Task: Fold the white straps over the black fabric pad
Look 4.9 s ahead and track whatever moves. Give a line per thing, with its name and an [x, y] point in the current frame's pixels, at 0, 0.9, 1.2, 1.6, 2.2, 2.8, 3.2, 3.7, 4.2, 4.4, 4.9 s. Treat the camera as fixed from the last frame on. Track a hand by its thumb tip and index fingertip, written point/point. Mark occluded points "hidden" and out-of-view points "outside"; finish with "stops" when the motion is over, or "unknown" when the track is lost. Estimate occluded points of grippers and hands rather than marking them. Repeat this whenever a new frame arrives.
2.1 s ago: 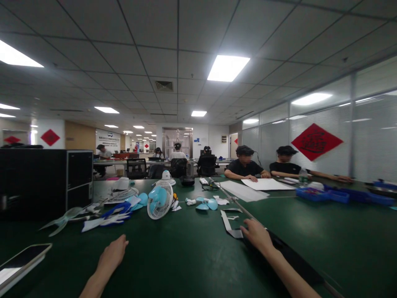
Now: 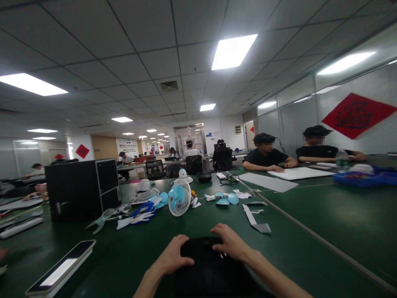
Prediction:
silvery strip with white straps: [251, 218] [251, 218] [251, 218] [252, 216] [259, 199] [216, 206] [201, 234] [202, 252] [203, 259] [203, 259] [203, 263]
left hand: [194, 264]/[191, 239] [186, 258]/[183, 237] [186, 258]/[183, 237] [186, 258]/[183, 237] [186, 257]/[183, 236] [181, 241]/[180, 231] [172, 222]/[179, 232] [185, 252]/[177, 257] [182, 263]/[175, 266] [185, 263]/[175, 268] [183, 267]/[175, 270]
right hand: [216, 249]/[210, 233] [221, 255]/[216, 235] [237, 229]/[237, 222] [257, 224]/[258, 225] [264, 207]/[262, 210] [231, 214]/[231, 220] [222, 235]/[225, 240] [225, 251]/[225, 249] [229, 255]/[231, 255] [228, 255]/[228, 257] [229, 259]/[227, 259]

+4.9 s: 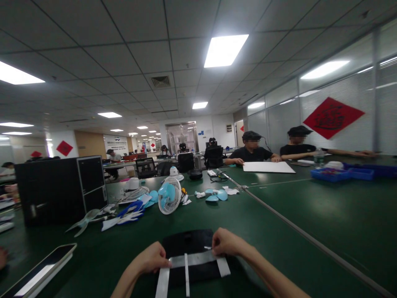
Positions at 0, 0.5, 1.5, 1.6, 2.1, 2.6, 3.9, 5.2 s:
black flat pad: [193, 266] [193, 266] [193, 266] [193, 266] [193, 266] [193, 266] [193, 266] [191, 253]
left hand: [171, 265]/[162, 268] [176, 262]/[189, 262] [177, 264]/[188, 265] [177, 263]/[188, 264] [178, 264]/[187, 267] [177, 264]/[188, 265] [169, 267]/[178, 263] [139, 243]/[139, 237]
right hand: [217, 253]/[214, 253] [217, 255]/[213, 250] [181, 296]/[189, 291] outside/[189, 292] [187, 291]/[190, 286] [187, 286]/[188, 279] [211, 259]/[212, 265] [199, 242]/[192, 234]

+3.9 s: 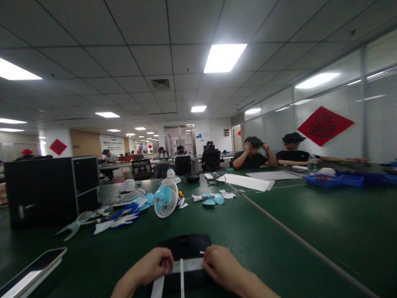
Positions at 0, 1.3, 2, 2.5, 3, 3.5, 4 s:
black flat pad: [188, 255] [188, 258] [203, 252] [279, 245] [291, 255] [294, 257] [294, 257]
silvery strip with white straps: [187, 265] [187, 264] [198, 252] [269, 238] [278, 247] [281, 250] [282, 249]
left hand: [164, 273]/[173, 268] [133, 247]/[134, 241] [136, 247]/[135, 241] [137, 248]/[136, 243] stops
right hand: [207, 264]/[208, 270] [195, 247]/[188, 238] [205, 233]/[204, 231] [281, 228]/[282, 233] [295, 238]/[300, 245] [303, 272]/[303, 270] [304, 269]/[301, 265]

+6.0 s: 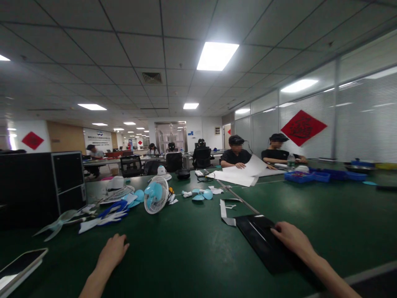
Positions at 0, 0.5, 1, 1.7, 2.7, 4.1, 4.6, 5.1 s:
black flat pad: [265, 242] [262, 232] [191, 253] [181, 253] [177, 252] [177, 250] stops
silvery strip with white straps: [225, 212] [225, 212] [225, 212] [225, 212] [225, 212] [222, 202] [178, 220] [175, 234]
left hand: [127, 244]/[126, 240] [128, 244]/[127, 241] [140, 237]/[139, 236] [167, 250]/[163, 232] [160, 250]/[156, 234] [159, 241]/[156, 229] [144, 219]/[157, 226] [155, 230]/[156, 239]
right hand: [272, 228]/[275, 233] [273, 220]/[273, 222] [195, 234]/[193, 234] [202, 248]/[201, 230] [207, 226]/[208, 221] [225, 206]/[223, 206] [200, 230]/[201, 234] [198, 236]/[198, 238]

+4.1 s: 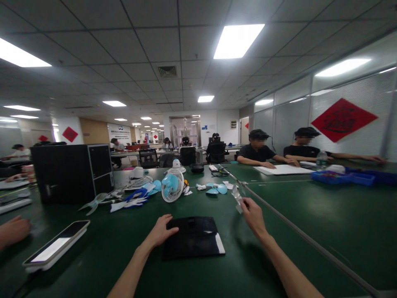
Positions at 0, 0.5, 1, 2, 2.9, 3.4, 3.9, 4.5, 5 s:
silvery strip with white straps: [238, 197] [195, 210] [192, 222] [194, 240] stops
left hand: [177, 227]/[173, 216] [163, 205]/[175, 213] [173, 216]/[174, 224] [177, 242]/[170, 246] [178, 241]/[190, 242] [177, 241]/[190, 242] [178, 241]/[190, 242] [183, 242]/[190, 242] [184, 242]/[189, 243]
right hand: [241, 201]/[238, 201] [216, 221]/[216, 225] [213, 227]/[213, 228] [215, 236]/[214, 237] [211, 239]/[209, 239] [196, 270]/[187, 263] [194, 267]/[192, 269] [193, 264]/[192, 270] [194, 269]/[189, 272]

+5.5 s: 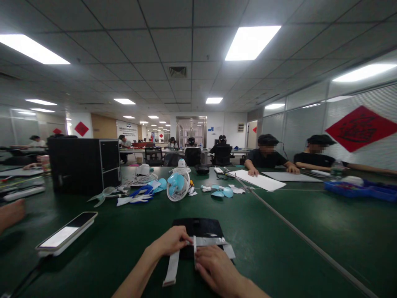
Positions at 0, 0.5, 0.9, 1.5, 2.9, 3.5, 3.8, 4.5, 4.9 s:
black flat pad: [198, 233] [198, 233] [198, 233] [198, 233] [205, 232] [288, 238] [293, 243] [296, 242] [296, 242]
silvery strip with white straps: [199, 241] [198, 240] [199, 241] [199, 242] [201, 231] [277, 233] [281, 238] [281, 237] [281, 233]
left hand: [190, 243]/[195, 244] [189, 243]/[194, 245] [185, 243]/[189, 244] [176, 244]/[183, 240] [155, 224]/[156, 223] stops

